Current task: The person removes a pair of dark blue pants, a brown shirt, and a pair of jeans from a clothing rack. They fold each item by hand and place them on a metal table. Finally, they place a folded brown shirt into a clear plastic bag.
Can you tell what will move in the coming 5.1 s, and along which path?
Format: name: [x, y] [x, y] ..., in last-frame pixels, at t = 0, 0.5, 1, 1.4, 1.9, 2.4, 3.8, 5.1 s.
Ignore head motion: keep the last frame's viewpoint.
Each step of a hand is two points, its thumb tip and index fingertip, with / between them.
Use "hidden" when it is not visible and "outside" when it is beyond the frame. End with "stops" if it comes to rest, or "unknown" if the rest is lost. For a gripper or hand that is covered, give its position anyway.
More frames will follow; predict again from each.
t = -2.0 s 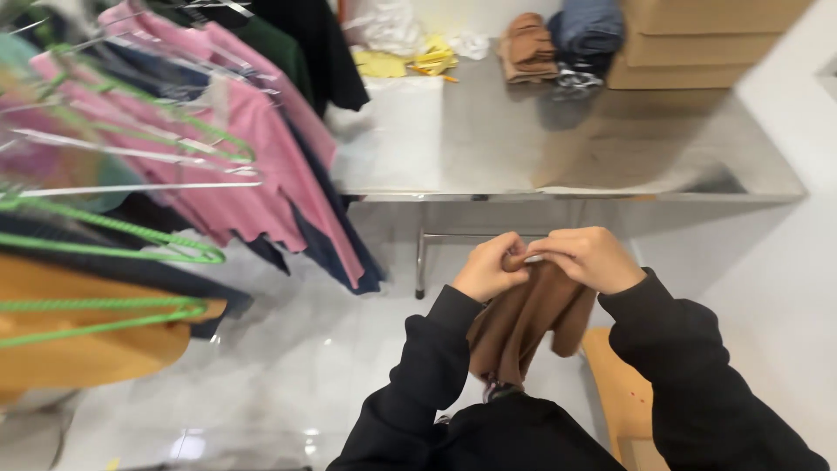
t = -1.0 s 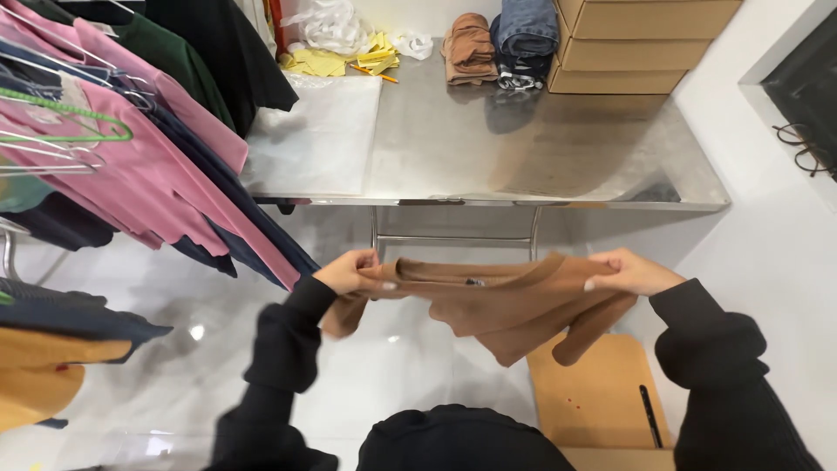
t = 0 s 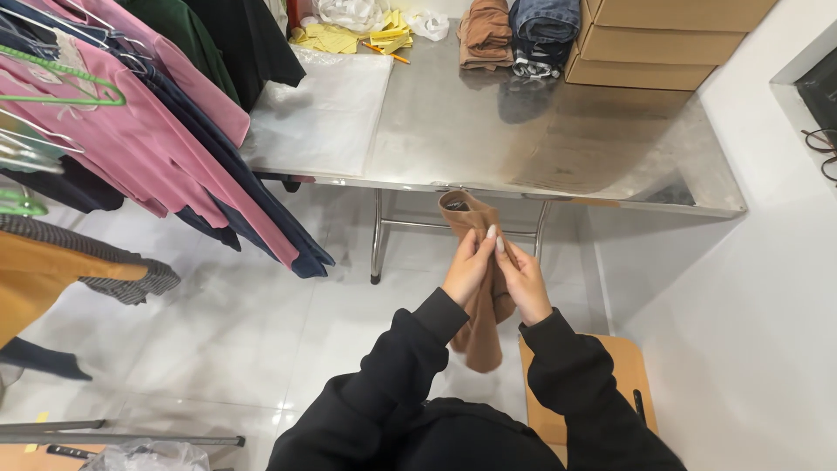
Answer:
brown long-sleeve shirt: [480, 294] [483, 310] [422, 282] [404, 265] [409, 282] [410, 273] [447, 297] [438, 298]
left hand: [489, 232]/[496, 241] [475, 274]/[477, 218] [445, 234]/[446, 226] [425, 210]/[424, 201] [421, 226]/[427, 215] [428, 219]/[434, 210] [465, 218]/[462, 221] [446, 231]/[420, 230]
right hand: [495, 238]/[482, 228] [488, 282]/[471, 258] [472, 281]/[464, 247] [436, 247]/[459, 227] [432, 281]/[441, 269] [457, 273]/[463, 264] [457, 236]/[460, 246] [437, 252]/[450, 249]

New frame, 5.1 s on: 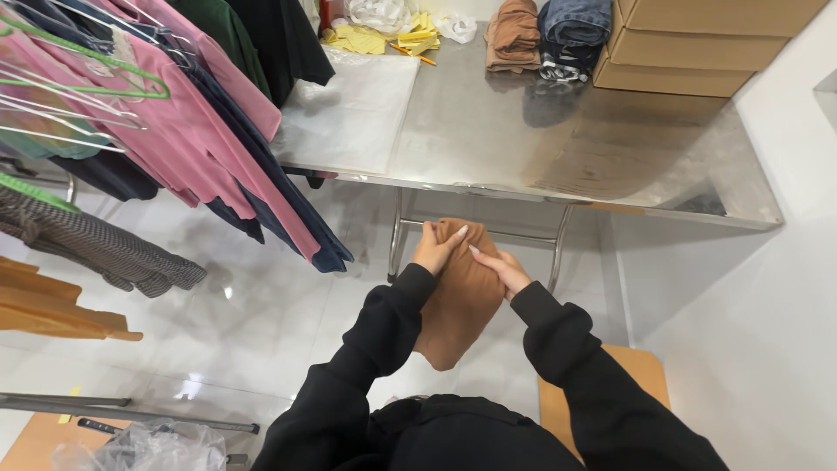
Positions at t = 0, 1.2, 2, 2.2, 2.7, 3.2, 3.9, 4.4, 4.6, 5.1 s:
brown long-sleeve shirt: [460, 294] [463, 260] [467, 273] [459, 263] [489, 219] [462, 125] [495, 57] outside outside [519, 2]
left hand: [471, 228]/[444, 226] [455, 244]/[464, 251] [439, 235]/[471, 251] [434, 224]/[468, 237] [438, 203]/[438, 210] [412, 69]/[441, 97] [496, 24]/[480, 48] outside outside/[490, 9] [533, 3]/outside
right hand: [462, 248]/[474, 246] [483, 308]/[471, 230] [471, 260]/[471, 227] [478, 295]/[462, 239] [499, 215]/[490, 212] [477, 117]/[454, 135] [510, 50]/[513, 60] outside [540, 6]/outside outside

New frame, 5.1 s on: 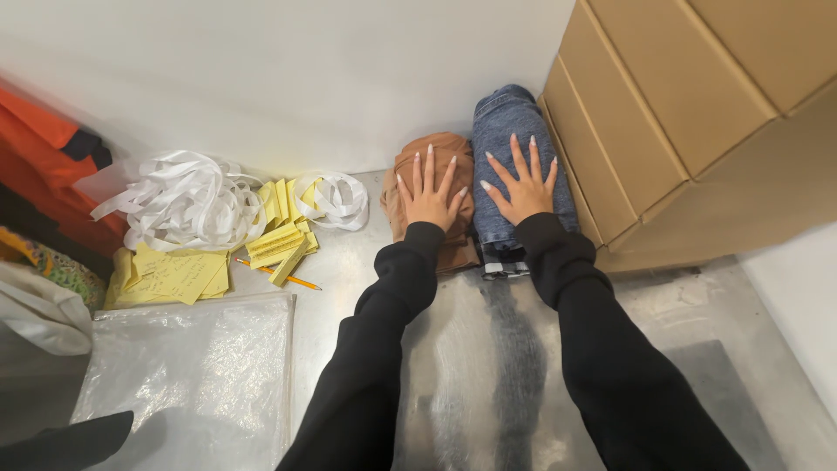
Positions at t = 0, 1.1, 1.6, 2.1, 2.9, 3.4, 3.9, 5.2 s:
clear plastic bag: [190, 390] [190, 390] [190, 390] [190, 390] [190, 390] [190, 390] [205, 422] [402, 417]
left hand: [463, 188]/[455, 157] outside outside outside outside [302, 421]/[293, 416] [303, 391]/[277, 386] [421, 460]/[410, 467]
right hand: [484, 185]/[486, 157] outside outside/[537, 461] outside/[538, 456] outside/[542, 451] [512, 392]/[514, 376] [449, 372]/[454, 361] [477, 408]/[476, 381]

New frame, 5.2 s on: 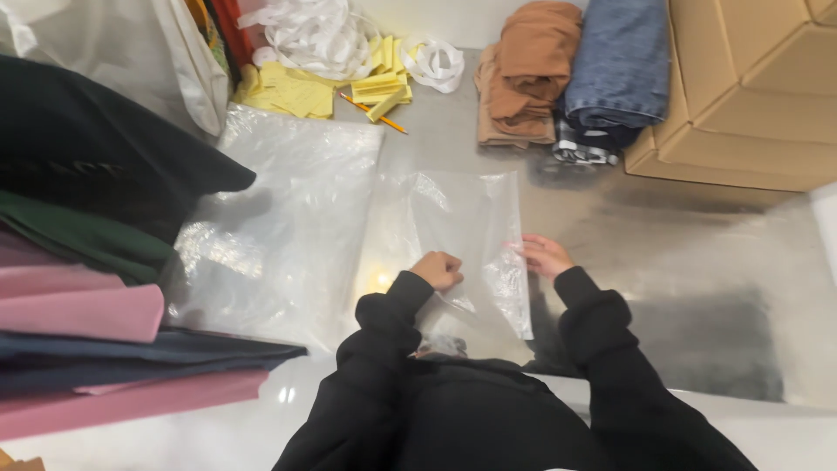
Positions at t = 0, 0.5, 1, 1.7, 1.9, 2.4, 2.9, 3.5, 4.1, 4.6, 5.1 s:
brown long-sleeve shirt: [539, 47] [539, 47] [539, 47] [539, 47] [539, 47] [539, 47] [539, 47] [555, 26] [560, 14] [559, 28] [563, 182]
clear plastic bag: [451, 242] [447, 270] [441, 273] [418, 254] [419, 252] [439, 244] [468, 198] [478, 166] [472, 162] [474, 175] [461, 201]
left hand: [460, 276]/[449, 280] [556, 356]/[531, 298] [523, 293]/[503, 289] [486, 228]/[485, 238] [493, 235]/[491, 244] [483, 230]/[471, 228] [471, 166]/[464, 175] [491, 148]/[483, 162] [485, 147]/[481, 162] [495, 162]/[487, 172] [510, 197]/[509, 207]
right hand: [517, 251]/[519, 238] [526, 260]/[521, 252] [512, 267]/[505, 264] [501, 236]/[495, 228] [496, 235]/[496, 225] [493, 242]/[498, 236] [555, 122]/[549, 117] [572, 32]/[548, 75] outside/[564, 52] [582, 22]/[566, 40] [596, 172]/[582, 177]

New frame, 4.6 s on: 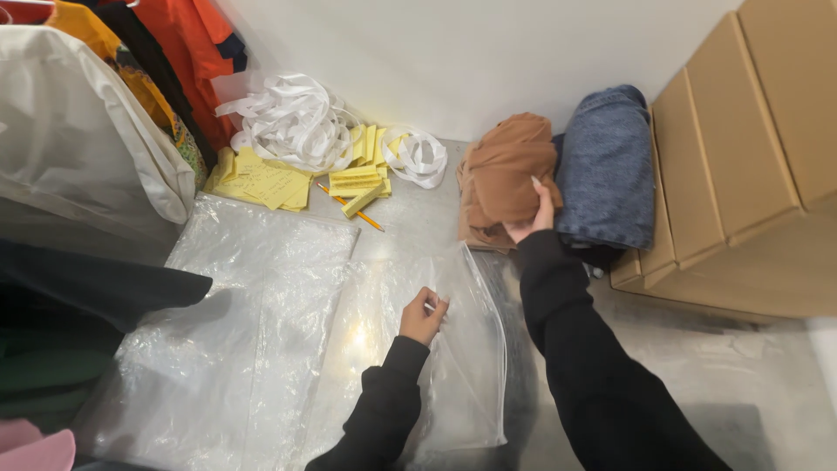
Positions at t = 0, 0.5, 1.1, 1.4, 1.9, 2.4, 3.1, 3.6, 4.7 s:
brown long-sleeve shirt: [515, 170] [520, 319] [532, 354] [474, 309] [474, 335] [444, 290] [424, 271] stops
clear plastic bag: [408, 347] [398, 345] [432, 350] [469, 308] [475, 289] [473, 333] [423, 352] [429, 352] [432, 355]
left hand: [447, 300]/[439, 309] [465, 329]/[466, 336] [523, 346]/[512, 346] [547, 379]/[533, 382] [433, 358]/[414, 362] [406, 387]/[404, 390] [350, 401]/[350, 406] [364, 417]/[354, 417] [345, 432]/[334, 417]
right hand: [535, 175]/[523, 181] [553, 319]/[541, 315] [525, 359]/[541, 338] [506, 330]/[499, 323] [502, 337]/[491, 334] [457, 301]/[459, 303] [437, 274]/[431, 279] [465, 440]/[466, 417] [537, 399]/[536, 392]

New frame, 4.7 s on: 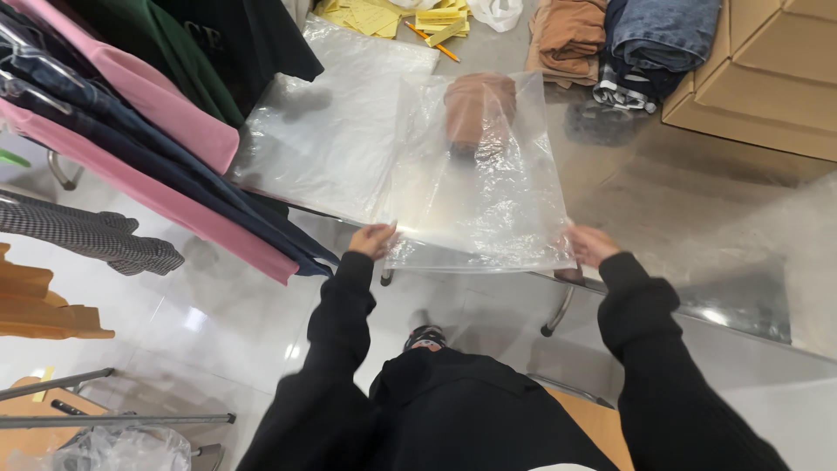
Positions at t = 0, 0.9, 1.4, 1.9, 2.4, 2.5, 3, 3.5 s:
brown long-sleeve shirt: [480, 111] [481, 111] [495, 111] [518, 93] [504, 154] [506, 154] [505, 144] [505, 144]
clear plastic bag: [477, 177] [475, 170] [490, 140] [511, 110] [497, 156] [498, 155] [500, 144] [499, 135]
left hand: [398, 226]/[387, 225] [406, 109]/[406, 112] [417, 63]/[417, 74] [431, 99]/[431, 95] [429, 140]/[422, 146] [437, 136]/[432, 150] [436, 119]/[428, 120] [505, 104]/[498, 100]
right hand: [563, 227]/[562, 229] [561, 142]/[561, 142] [597, 97]/[599, 103] [610, 139]/[610, 141] [565, 181]/[563, 192] [560, 178]/[561, 182] [564, 171]/[580, 164] [510, 113]/[520, 103]

